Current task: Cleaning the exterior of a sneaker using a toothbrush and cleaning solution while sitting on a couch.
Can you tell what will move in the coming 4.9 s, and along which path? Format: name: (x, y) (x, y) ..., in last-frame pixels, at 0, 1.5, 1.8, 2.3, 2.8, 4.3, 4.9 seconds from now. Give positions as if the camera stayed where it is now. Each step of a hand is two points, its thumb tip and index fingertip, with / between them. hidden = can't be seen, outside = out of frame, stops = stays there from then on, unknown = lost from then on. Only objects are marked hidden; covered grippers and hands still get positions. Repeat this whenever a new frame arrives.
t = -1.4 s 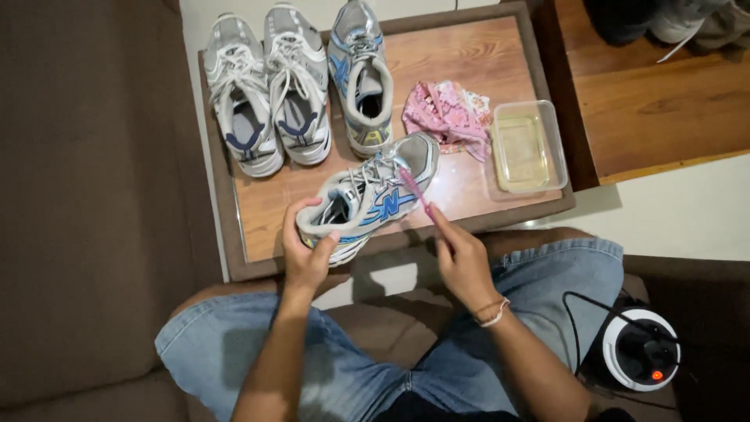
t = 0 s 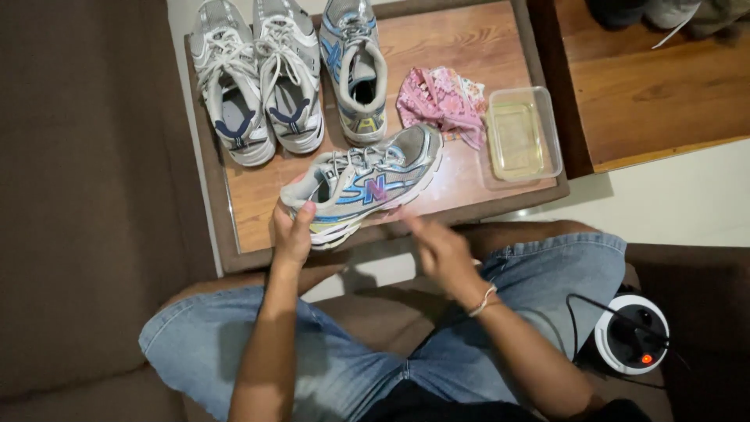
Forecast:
pink toothbrush: (394, 206) (391, 204) (385, 207) (417, 180) (419, 195) (440, 177) (437, 175)
right hand: (416, 236)/(400, 216) (408, 235)/(393, 211) (406, 242)/(389, 214) (435, 223)/(425, 194) (441, 231)/(424, 203) (456, 209)/(445, 184) (457, 210)/(444, 183)

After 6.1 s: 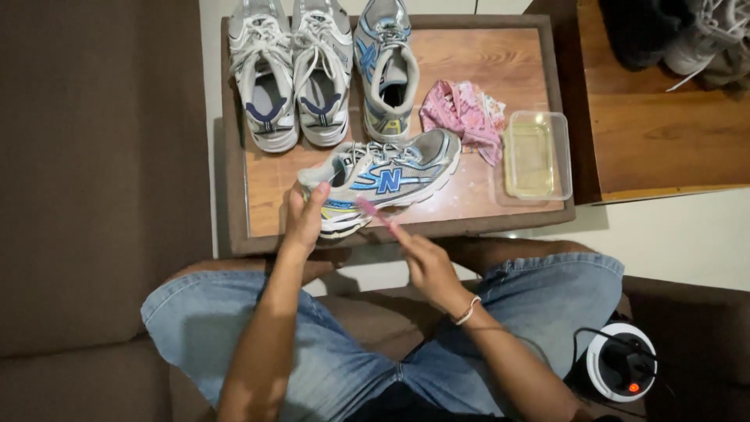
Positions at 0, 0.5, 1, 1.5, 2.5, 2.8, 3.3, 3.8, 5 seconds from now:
pink toothbrush: (382, 218) (402, 199) (397, 192) (382, 209) (388, 200) (395, 195) (378, 206) (368, 218) (371, 216)
left hand: (326, 180)/(318, 168) (306, 170)/(331, 163) stops
right hand: (406, 251)/(392, 228) (412, 231)/(402, 210) (413, 227)/(404, 202) (400, 240)/(384, 213) (407, 232)/(398, 207) (410, 228)/(400, 202) (399, 236)/(385, 215) (397, 247)/(380, 228) (404, 241)/(387, 220)

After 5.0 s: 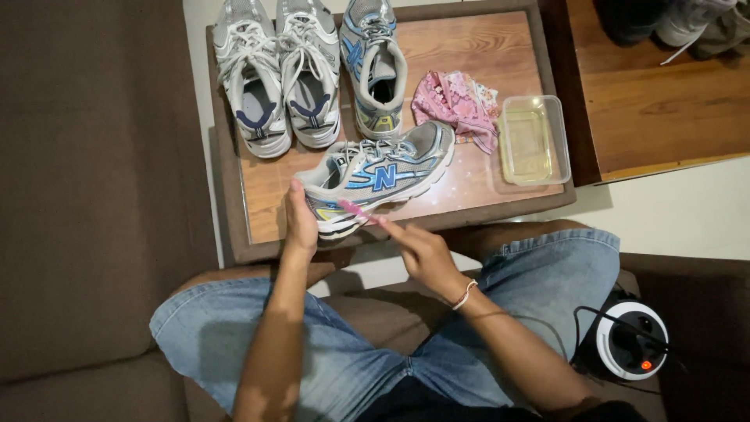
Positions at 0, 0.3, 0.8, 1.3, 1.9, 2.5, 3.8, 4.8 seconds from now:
pink toothbrush: (369, 217) (361, 229) (386, 204) (395, 194) (391, 196) (398, 197) (384, 211) (381, 206)
left hand: (300, 179)/(323, 167) (298, 179)/(318, 170) (293, 181)/(312, 171) (287, 180)/(307, 170) (288, 178)/(314, 164) (288, 177)/(317, 162) (289, 180)/(306, 171) (291, 176)/(305, 167)
right hand: (404, 238)/(386, 220) (400, 246)/(374, 231) (409, 234)/(393, 211) (414, 223)/(399, 209) (407, 227)/(391, 209) (422, 228)/(408, 209) (410, 240)/(393, 222) (409, 232)/(392, 218)

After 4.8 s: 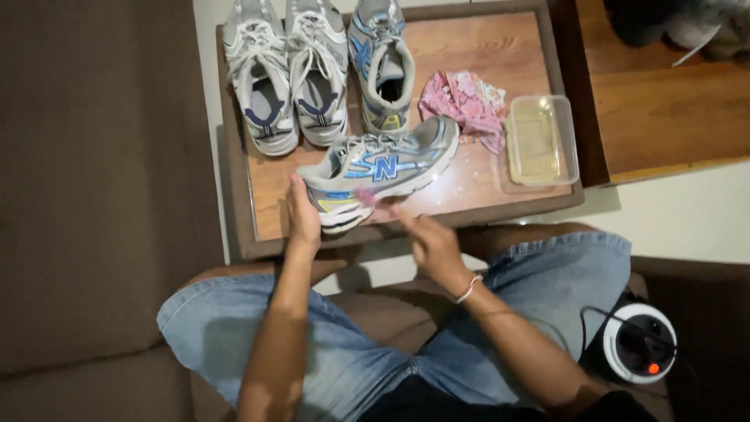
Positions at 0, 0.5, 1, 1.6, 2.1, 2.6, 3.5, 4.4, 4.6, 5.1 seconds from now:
grey and blue sneaker: (377, 170) (377, 174) (368, 176) (360, 171) (358, 172) (364, 177) (373, 177) (377, 181) stops
pink toothbrush: (386, 206) (374, 225) (521, 163) (540, 167) (544, 167) (432, 193) (422, 198) (422, 186) (410, 194) (398, 200)
right hand: (413, 233)/(397, 218) (414, 247)/(390, 227) (518, 207)/(516, 191) (537, 206)/(540, 176) (540, 208)/(545, 177) (454, 227)/(445, 214) (447, 230)/(430, 210) (447, 225)/(435, 217) (446, 230)/(422, 207) (428, 236)/(409, 213)

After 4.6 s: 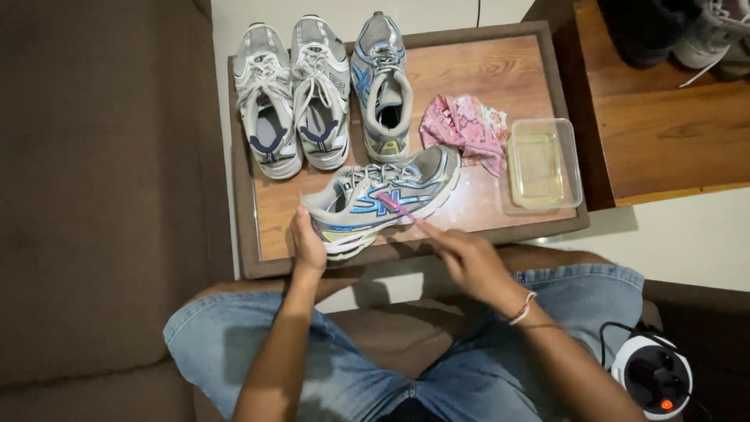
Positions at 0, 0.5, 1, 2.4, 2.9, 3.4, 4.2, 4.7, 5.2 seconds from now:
pink toothbrush: (408, 215) (396, 220) (429, 199) (444, 208) (558, 177) (441, 203) (437, 209) (449, 203) (452, 199)
left hand: (301, 206)/(320, 198) (298, 204)/(321, 195) (353, 227)/(329, 189) (349, 256)/(321, 193) stops
right hand: (443, 251)/(419, 227) (425, 256)/(406, 233) (454, 236)/(439, 208) (479, 242)/(459, 222) (549, 218)/(559, 184) (462, 238)/(453, 223) (468, 240)/(452, 223) (474, 231)/(459, 222) (475, 231)/(457, 209)

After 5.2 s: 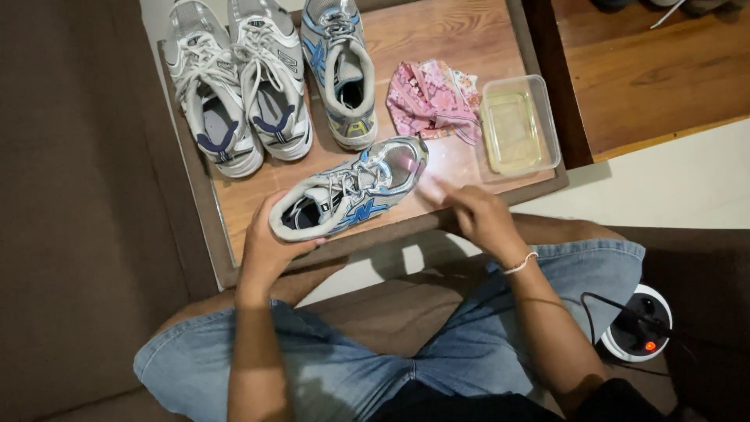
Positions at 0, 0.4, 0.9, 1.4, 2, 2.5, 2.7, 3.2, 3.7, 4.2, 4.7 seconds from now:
pink toothbrush: (428, 177) (417, 191) (417, 182) (418, 176) (417, 185) (541, 124) (525, 145) (475, 167) (424, 177) (409, 193) (420, 188)
right hand: (455, 207)/(434, 187) (455, 214)/(433, 198) (449, 211)/(429, 194) (451, 204)/(430, 183) (455, 212)/(429, 189) (539, 176)/(541, 141) (527, 189)/(529, 151) (480, 199)/(473, 189) (451, 207)/(438, 195) (442, 220)/(421, 202) (455, 213)/(436, 204)

